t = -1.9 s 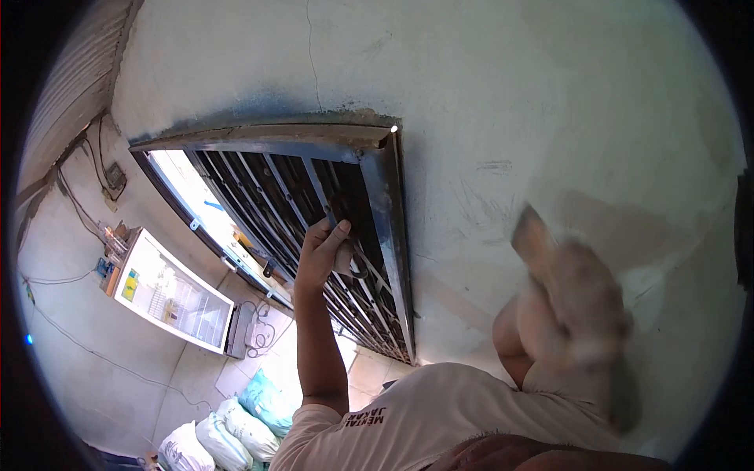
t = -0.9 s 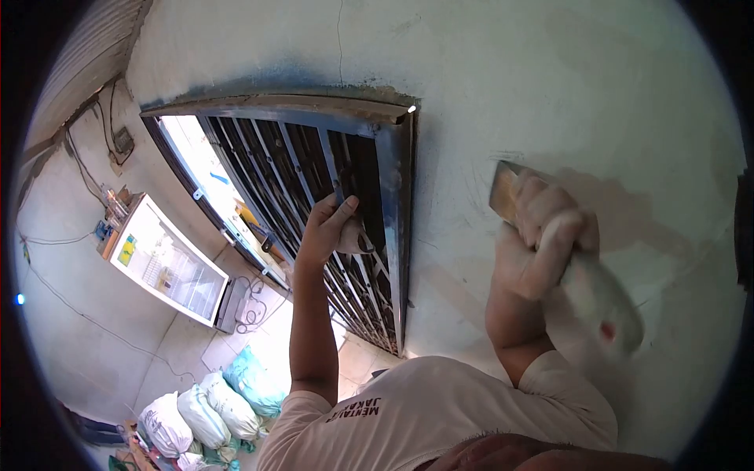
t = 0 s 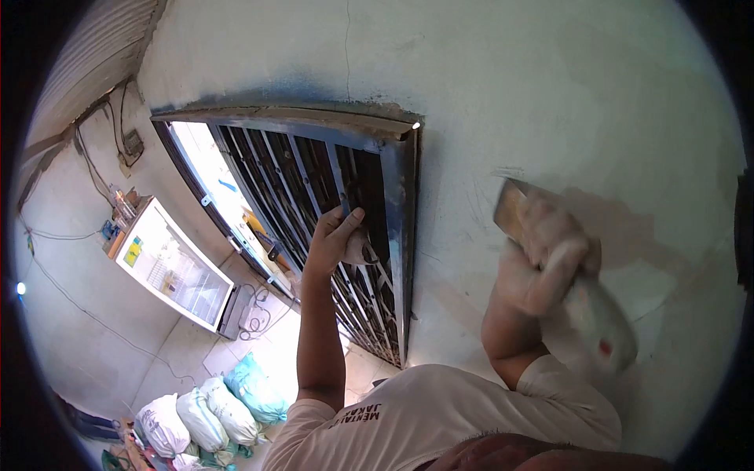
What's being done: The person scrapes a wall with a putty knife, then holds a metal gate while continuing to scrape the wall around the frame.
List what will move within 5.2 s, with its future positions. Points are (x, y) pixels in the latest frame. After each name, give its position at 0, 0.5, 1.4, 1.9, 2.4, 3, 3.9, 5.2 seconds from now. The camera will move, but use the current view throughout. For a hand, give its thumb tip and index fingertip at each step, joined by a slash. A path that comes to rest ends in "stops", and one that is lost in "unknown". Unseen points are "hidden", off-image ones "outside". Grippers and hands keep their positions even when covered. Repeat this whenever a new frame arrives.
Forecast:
putty knife with grey-green handle: (563, 266) (561, 274) (565, 267) (586, 312) (597, 288) (628, 110) (571, 235) (611, 335)
right hand: (579, 262)/(556, 279) (553, 268)/(549, 276) (538, 237)/(540, 253) (606, 328)/(584, 326) (618, 294)/(581, 284) (658, 36)/(658, 96) (538, 183)/(590, 227) (665, 376)/(637, 371)

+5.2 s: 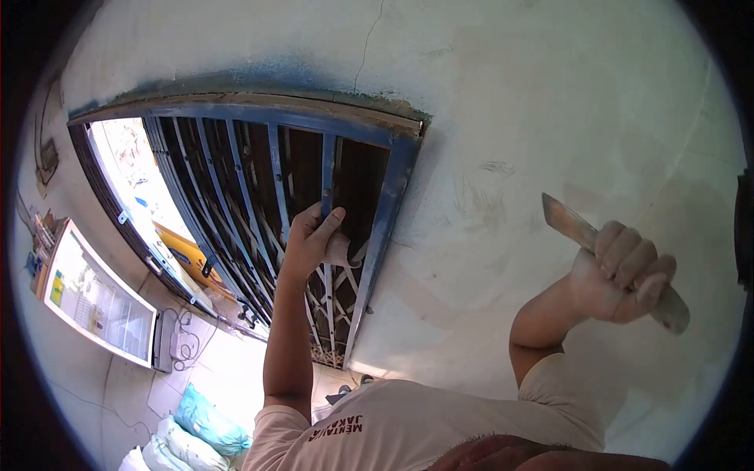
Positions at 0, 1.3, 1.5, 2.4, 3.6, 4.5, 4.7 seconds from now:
putty knife with grey-green handle: (615, 257) (585, 231) (589, 238) (585, 243) (589, 225) (585, 213) (598, 246)
right hand: (653, 263)/(633, 272) (622, 232)/(602, 249) (628, 246)/(610, 258) (617, 260)/(594, 262) (622, 235)/(598, 245) (623, 223)/(606, 235) (629, 250)/(621, 256)

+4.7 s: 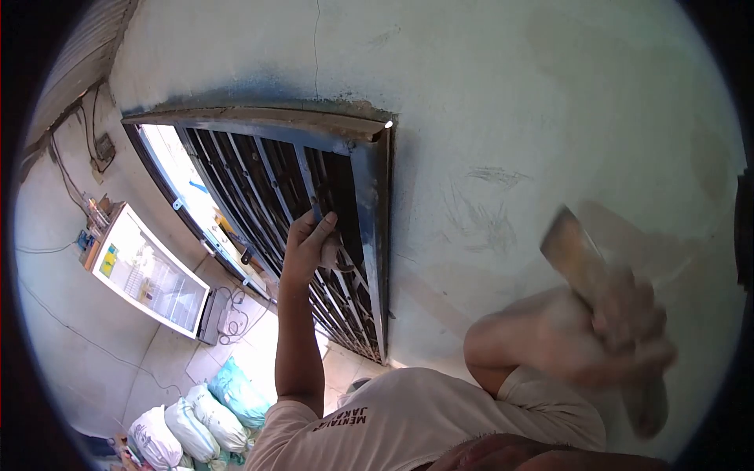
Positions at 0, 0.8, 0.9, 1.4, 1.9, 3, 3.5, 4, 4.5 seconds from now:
putty knife with grey-green handle: (609, 309) (603, 306) (583, 251) (562, 253) (564, 313) (586, 271) (592, 335) (582, 258) (593, 315)
right hand: (655, 325)/(639, 333) (660, 337)/(628, 331) (624, 263)/(605, 289) (622, 282)/(593, 291) (609, 349)/(579, 342) (644, 292)/(612, 287) (640, 348)/(613, 351) (626, 252)/(595, 270) (636, 344)/(614, 340)

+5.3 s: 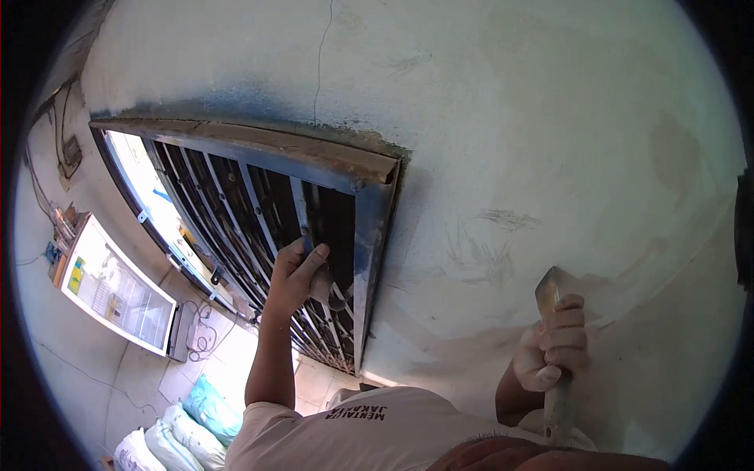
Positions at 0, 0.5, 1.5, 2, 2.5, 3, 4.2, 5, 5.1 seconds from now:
putty knife with grey-green handle: (558, 347) (568, 345) (592, 336) (601, 381) (586, 347) (595, 345) (575, 368) (563, 321) (573, 353)
right hand: (551, 372)/(551, 356) (565, 354)/(560, 342) (599, 320)/(577, 326) (602, 358)/(576, 350) (593, 345)/(565, 345) (607, 326)/(575, 336) (584, 343)/(548, 333) (579, 317)/(550, 330) (590, 325)/(554, 335)

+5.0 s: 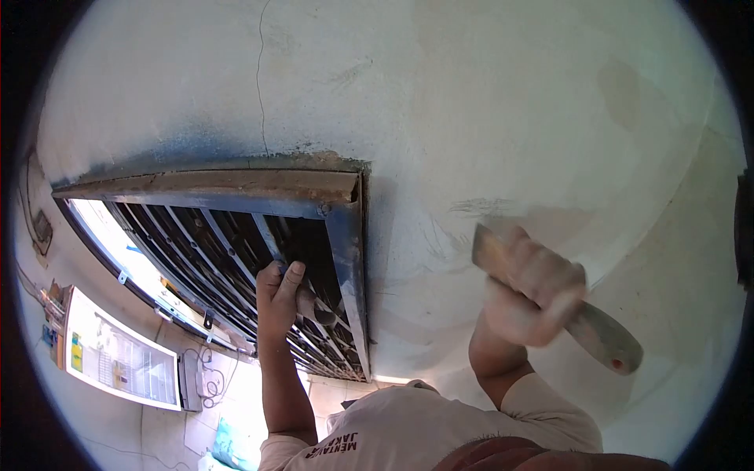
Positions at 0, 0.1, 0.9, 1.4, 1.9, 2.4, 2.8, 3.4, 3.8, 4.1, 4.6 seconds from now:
putty knife with grey-green handle: (554, 297) (571, 323) (534, 288) (542, 279) (547, 276) (541, 278) (533, 308) (535, 357) (512, 373) (523, 382) (487, 385)
right hand: (569, 291)/(543, 306) (582, 294)/(548, 309) (565, 291)/(537, 303) (581, 293)/(544, 299) (589, 292)/(548, 299) (589, 302)/(543, 300) (547, 329)/(521, 315) (525, 397)/(495, 325) (480, 400)/(482, 338) (471, 392)/(503, 374) (433, 408)/(456, 378)

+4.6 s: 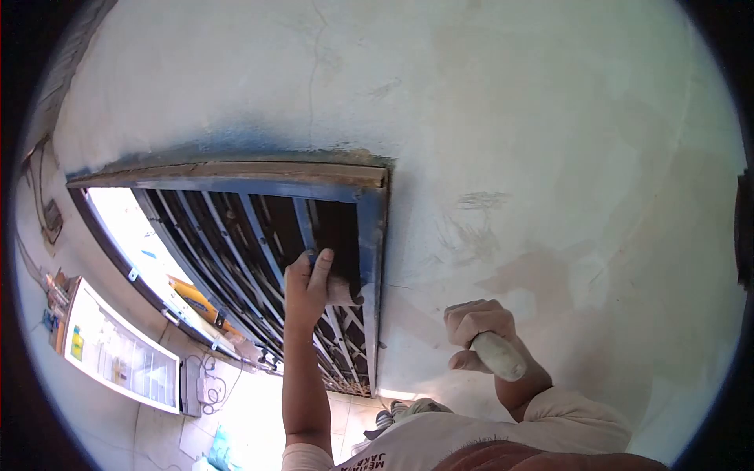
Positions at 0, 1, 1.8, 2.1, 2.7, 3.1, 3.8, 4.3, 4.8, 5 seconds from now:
putty knife with grey-green handle: (495, 351) (395, 293) (399, 316) (417, 338) (558, 281) (549, 283) (543, 253) (546, 254) (546, 240) (553, 257)
right hand: (446, 372)/(467, 347) (344, 310)/(367, 295) (345, 323)/(370, 308) (359, 342)/(386, 323) (569, 305)/(552, 289) (565, 325)/(544, 285) (585, 298)/(550, 267) (585, 287)/(551, 275) (586, 275)/(551, 263) (587, 287)/(555, 277)

